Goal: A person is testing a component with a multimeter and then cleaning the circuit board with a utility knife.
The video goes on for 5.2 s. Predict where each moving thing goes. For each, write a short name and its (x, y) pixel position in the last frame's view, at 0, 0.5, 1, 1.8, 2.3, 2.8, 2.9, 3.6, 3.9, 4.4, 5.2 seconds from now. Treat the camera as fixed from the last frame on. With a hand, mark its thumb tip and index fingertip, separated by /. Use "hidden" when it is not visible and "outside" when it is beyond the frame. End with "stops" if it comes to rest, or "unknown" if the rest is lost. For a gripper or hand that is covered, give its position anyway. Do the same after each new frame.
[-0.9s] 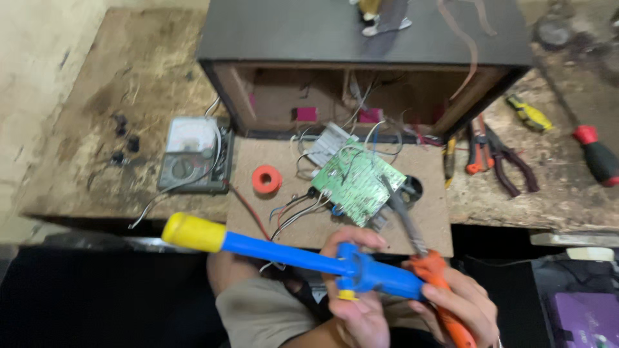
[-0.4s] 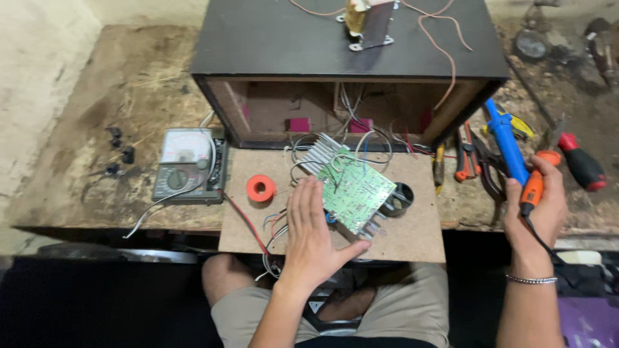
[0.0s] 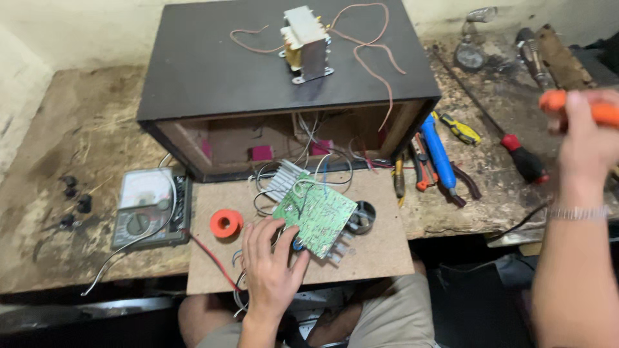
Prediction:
orange soldering iron: (571, 104) (524, 14) (519, 27) (502, 66) stops
circuit board with heat sink: (313, 213) (309, 202) (273, 186) (274, 191) (275, 189) (282, 194) (282, 192) (271, 181) (274, 175) (268, 181) (268, 181)
yellow and red utility knife: (399, 176) (399, 176) (399, 176) (399, 176) (399, 176) (399, 176) (399, 176) (399, 176) (399, 176) (399, 176) (415, 159)
tiny electronic component: hidden hidden hidden hidden hidden hidden hidden (343, 187) (344, 194) (336, 218) (315, 221)
left hand: (304, 246)/(294, 229) (303, 236)/(295, 211) (249, 175)/(248, 178) (259, 190)/(257, 197) (259, 190)/(257, 200) (263, 191)/(260, 202) (264, 190)/(260, 200) (255, 178)/(231, 178) (272, 175)/(220, 160) (340, 224)/(335, 214) (309, 223)/(307, 218)
right hand: (574, 93)/(587, 98) (527, 6)/(512, 16) (478, 104)/(472, 103) (286, 193)/(280, 191) (285, 193)/(281, 192) (289, 191)/(292, 188) (287, 191)/(292, 187) (347, 188)/(343, 183) (348, 193)/(346, 187) (337, 218)/(330, 215) (423, 165)/(428, 144)

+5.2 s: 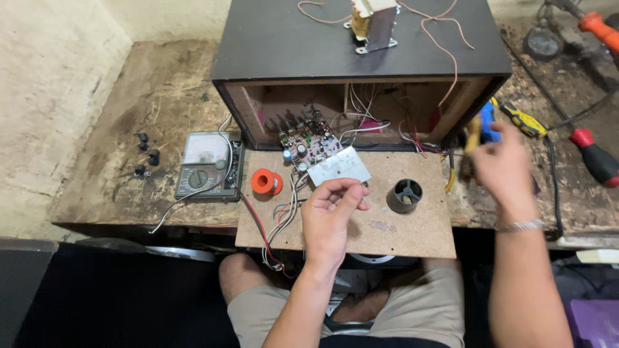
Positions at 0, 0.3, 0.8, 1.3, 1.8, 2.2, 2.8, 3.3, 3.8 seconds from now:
yellow and red utility knife: (471, 143) (532, 174) (458, 261) (454, 265) (484, 251) (515, 293) (453, 241) (461, 149) (450, 157)
tiny electronic component: (366, 187) (377, 206) (375, 212) (377, 219) (383, 230) (384, 233) (381, 232) (362, 225) (374, 223)
left hand: (360, 187)/(358, 183) (372, 205)/(367, 196) (374, 213)/(371, 211) (374, 219)/(371, 217) (381, 233)/(373, 224) (381, 238)/(371, 232) (380, 237)/(368, 233) (359, 224)/(361, 221) (373, 227)/(365, 217)
right hand: (479, 150)/(488, 128) (497, 199)/(525, 166) (409, 244)/(425, 237) (406, 250)/(423, 240) (434, 242)/(446, 236) (458, 274)/(477, 270) (409, 236)/(416, 237) (474, 156)/(495, 135) (469, 146)/(490, 141)

